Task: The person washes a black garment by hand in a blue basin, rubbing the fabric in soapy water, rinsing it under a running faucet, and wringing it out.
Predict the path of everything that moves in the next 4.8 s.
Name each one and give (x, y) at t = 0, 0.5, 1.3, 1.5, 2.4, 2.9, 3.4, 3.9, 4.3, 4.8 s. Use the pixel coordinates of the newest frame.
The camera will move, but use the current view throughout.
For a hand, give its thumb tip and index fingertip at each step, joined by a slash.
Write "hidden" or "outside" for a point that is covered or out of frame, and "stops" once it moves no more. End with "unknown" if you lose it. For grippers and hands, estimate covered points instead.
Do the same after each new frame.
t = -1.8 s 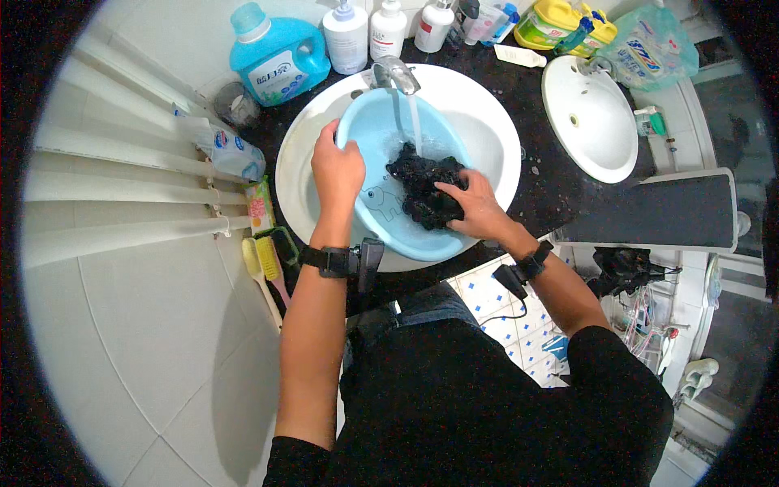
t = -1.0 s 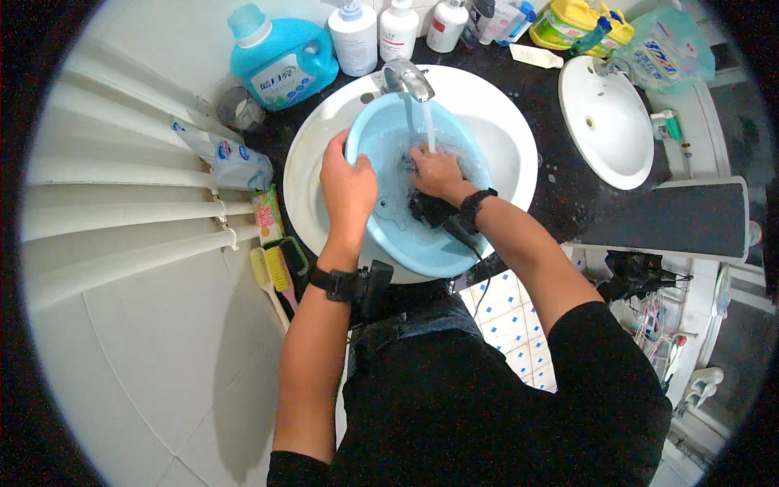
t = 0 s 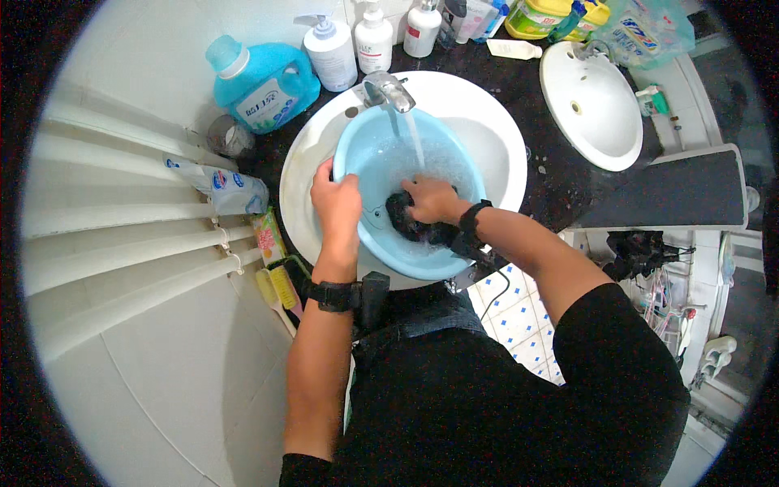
light blue plastic basin: (409, 192) (392, 200) (381, 199) (417, 191) stops
black garment: (417, 219) (384, 228) (385, 196) (434, 182) (429, 195) (426, 188) (452, 186) stops
left hand: (349, 170)/(338, 153) (356, 187)/(340, 146) (349, 221)/(323, 180) (364, 203)/(345, 177) (367, 203)/(346, 182) (364, 198)/(338, 180) (399, 133)/(390, 121) (395, 110)/(402, 105) (393, 104)/(405, 115) (389, 131)/(400, 125)
right hand: (411, 206)/(405, 184) (363, 189)/(360, 185) (395, 149)/(391, 143) (437, 178)/(443, 166) (430, 151)/(432, 146) (468, 177)/(472, 171) (421, 120)/(408, 126) (471, 130)/(459, 130) (436, 111)/(423, 113) (416, 138)/(407, 137)

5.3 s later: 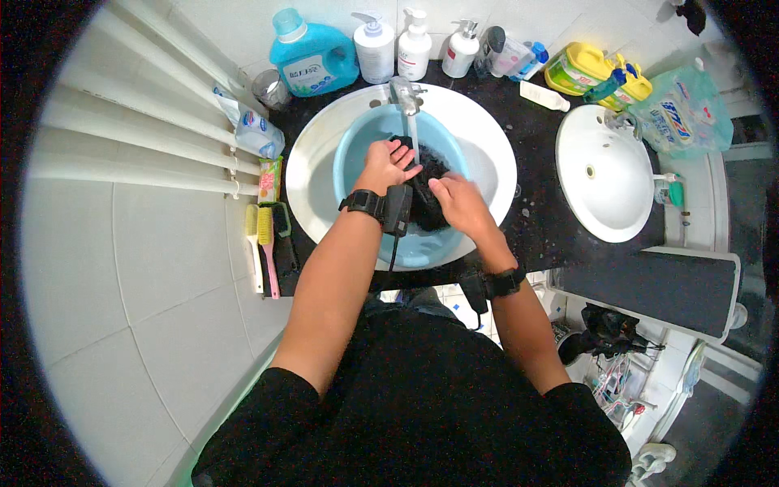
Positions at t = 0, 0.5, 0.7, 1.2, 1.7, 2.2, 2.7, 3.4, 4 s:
black garment: (424, 190) (424, 190) (424, 190) (424, 190) (424, 190) (424, 190) (424, 190) (415, 175) (409, 176)
left hand: (393, 142)/(400, 137) (401, 128)/(405, 126) (405, 129)/(406, 127) (409, 139)/(408, 135) (405, 140)/(416, 134) (389, 126)/(401, 115) (390, 129)/(399, 120) (368, 144)/(368, 125) (354, 153)/(348, 142)
right hand: (432, 180)/(437, 187) (406, 203)/(402, 226) (409, 207)/(407, 230) (408, 221)/(405, 246) (411, 214)/(403, 213) (380, 230)/(388, 225) (400, 242)/(407, 236) (405, 191)/(441, 153) (419, 171)/(428, 153)

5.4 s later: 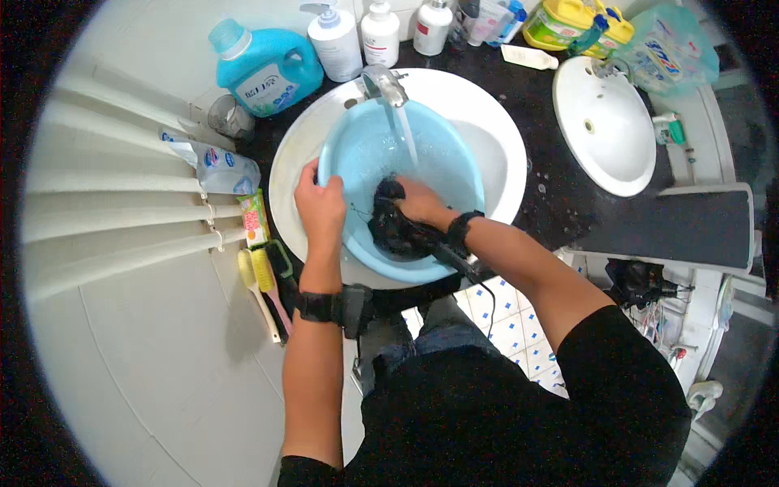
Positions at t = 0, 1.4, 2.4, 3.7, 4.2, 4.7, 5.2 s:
light blue plastic basin: (402, 190) (395, 213) (408, 188) (418, 185) stops
black garment: (397, 223) (388, 203) (413, 187) (454, 198) (413, 198) (424, 200) (451, 181)
left hand: (335, 175)/(326, 159) (319, 218)/(300, 180) (341, 205)/(321, 180) (387, 122)/(382, 103) (400, 93)/(416, 95) (368, 163)/(366, 173) (379, 187)/(368, 185)
right hand: (394, 199)/(393, 178) (388, 153)/(402, 141) (399, 162)/(403, 139) (534, 86)/(530, 87) (420, 177)/(428, 120) (482, 143)/(480, 128) (490, 142)/(492, 135)

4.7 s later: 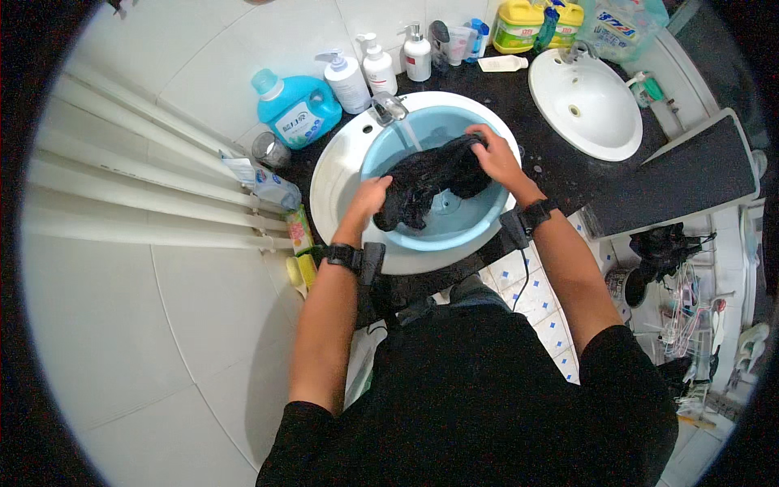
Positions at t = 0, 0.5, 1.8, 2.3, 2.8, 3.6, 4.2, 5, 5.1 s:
black garment: (431, 178) (444, 174) (416, 165) (423, 180) (447, 161) (432, 165) (427, 174) stops
left hand: (389, 172)/(389, 183) (401, 193)/(392, 194) (392, 122)/(401, 132) (388, 162)/(385, 169) (443, 152)/(438, 143) (411, 128)/(426, 133) (404, 134)/(410, 132) (390, 135)/(403, 138) (388, 136)/(403, 137)
right hand: (475, 139)/(471, 128) (484, 140)/(485, 135) (425, 166)/(430, 137) (447, 144)/(443, 148) (447, 135)/(433, 121) (416, 160)/(421, 142) (426, 155)/(421, 152) (411, 165)/(413, 148) (418, 154)/(419, 155)

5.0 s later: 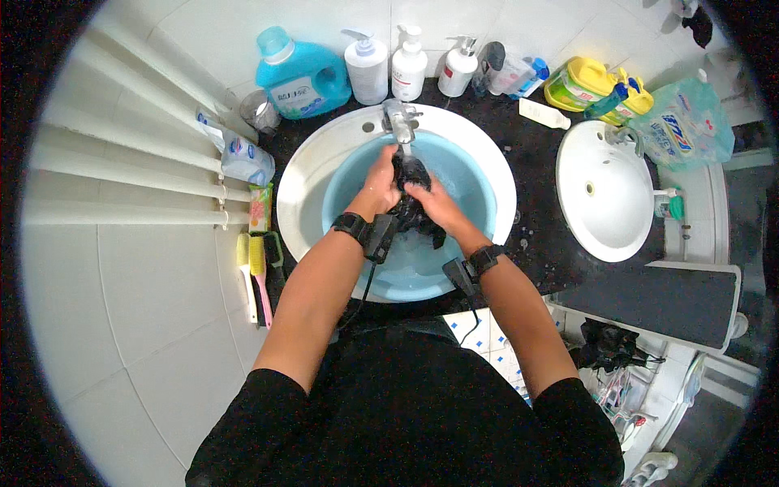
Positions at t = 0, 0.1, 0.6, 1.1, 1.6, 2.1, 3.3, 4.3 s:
light blue plastic basin: (409, 215) (409, 215) (409, 215) (409, 215) (409, 215) (409, 215) (409, 215) (390, 214)
black garment: (413, 195) (416, 195) (409, 215) (406, 204) (408, 206) (412, 205) (423, 229) (376, 239)
left hand: (394, 142)/(407, 152) (392, 143)/(407, 150) (397, 155)/(396, 166) (387, 195)/(392, 182) (389, 179)/(386, 175) (409, 151)/(416, 157) (430, 201)/(433, 209) (340, 204)/(338, 173)
right hand: (402, 187)/(412, 165) (414, 178)/(416, 174) (407, 198)/(420, 204) (405, 210)/(406, 181) (422, 185)/(434, 150) (412, 168)/(405, 160) (426, 235)/(425, 187) (373, 239)/(369, 212)

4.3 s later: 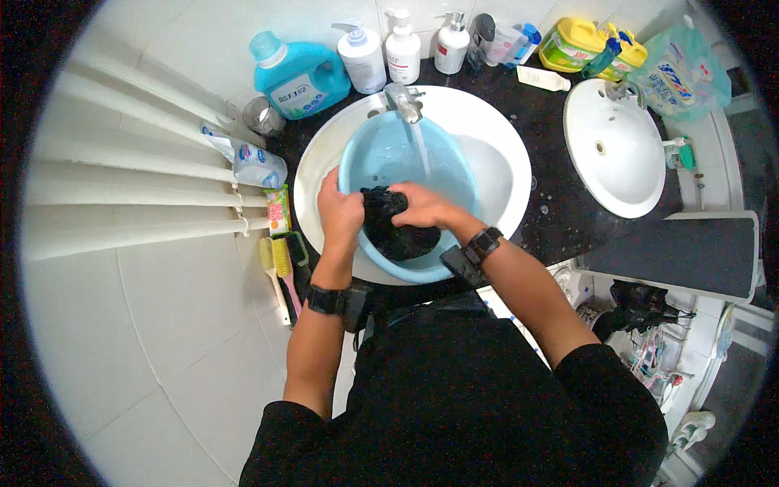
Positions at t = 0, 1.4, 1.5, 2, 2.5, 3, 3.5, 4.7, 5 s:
black garment: (397, 224) (437, 199) (439, 197) (439, 212) (440, 204) (440, 211) (433, 217) (388, 228) (389, 225)
left hand: (356, 194)/(349, 163) (368, 208)/(355, 172) (372, 205)/(361, 173) (375, 214)/(362, 183) (381, 204)/(365, 174) (377, 210)/(361, 179) (382, 204)/(365, 174) (360, 202)/(349, 176) (361, 206)/(342, 184)
right hand: (394, 223)/(385, 199) (436, 206)/(440, 180) (438, 201)/(450, 176) (416, 178)/(429, 156) (449, 217)/(449, 182) (433, 195)/(428, 162) (419, 226)/(434, 186) (373, 229)/(376, 188) (400, 198)/(386, 186)

